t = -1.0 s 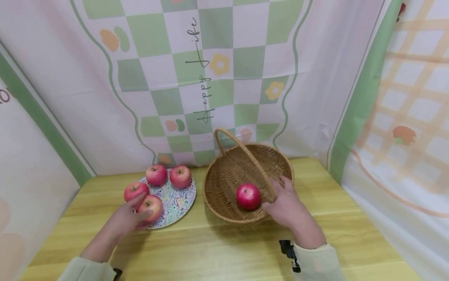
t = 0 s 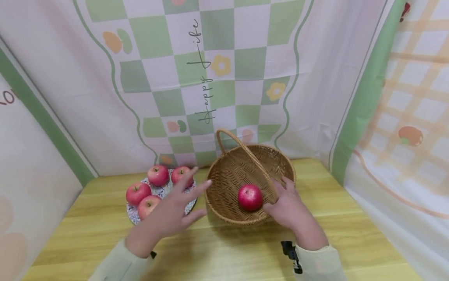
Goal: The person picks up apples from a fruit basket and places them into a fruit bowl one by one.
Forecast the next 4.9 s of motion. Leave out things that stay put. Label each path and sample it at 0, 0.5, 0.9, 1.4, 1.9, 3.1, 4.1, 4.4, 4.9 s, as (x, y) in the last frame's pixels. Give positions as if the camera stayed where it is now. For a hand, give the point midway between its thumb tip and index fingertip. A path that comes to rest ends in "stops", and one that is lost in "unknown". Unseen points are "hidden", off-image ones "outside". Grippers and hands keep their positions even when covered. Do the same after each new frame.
red apple: (250, 197) (250, 197) (251, 199) (243, 198) (238, 201) (238, 202) (242, 197) (237, 190) (221, 177)
wicker basket with handle: (250, 184) (251, 184) (251, 184) (251, 184) (250, 184) (248, 183) (250, 184) (254, 183) (265, 182)
left hand: (218, 196) (262, 195) (272, 194) (254, 194) (252, 197) (253, 199) (257, 192) (251, 184) (233, 172)
right hand: (279, 192) (278, 191) (278, 191) (278, 191) (277, 192) (276, 192) (281, 190) (284, 191) (296, 193)

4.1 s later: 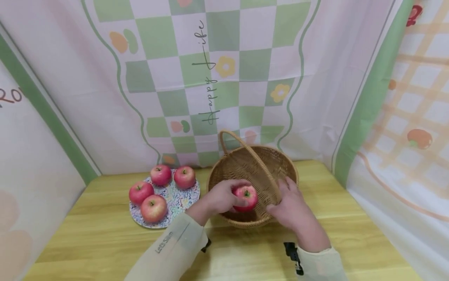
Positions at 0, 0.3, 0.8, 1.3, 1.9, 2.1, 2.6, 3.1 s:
red apple: (245, 198) (240, 191) (225, 178) (200, 188) (184, 199) (185, 198) (182, 194) (182, 194)
wicker basket with handle: (253, 185) (257, 184) (268, 183) (277, 182) (276, 182) (276, 182) (277, 182) (288, 180)
left hand: (259, 193) (254, 185) (236, 173) (212, 181) (197, 190) (197, 189) (194, 187) (196, 190)
right hand: (284, 192) (287, 193) (299, 195) (307, 194) (307, 194) (307, 193) (308, 194) (316, 195)

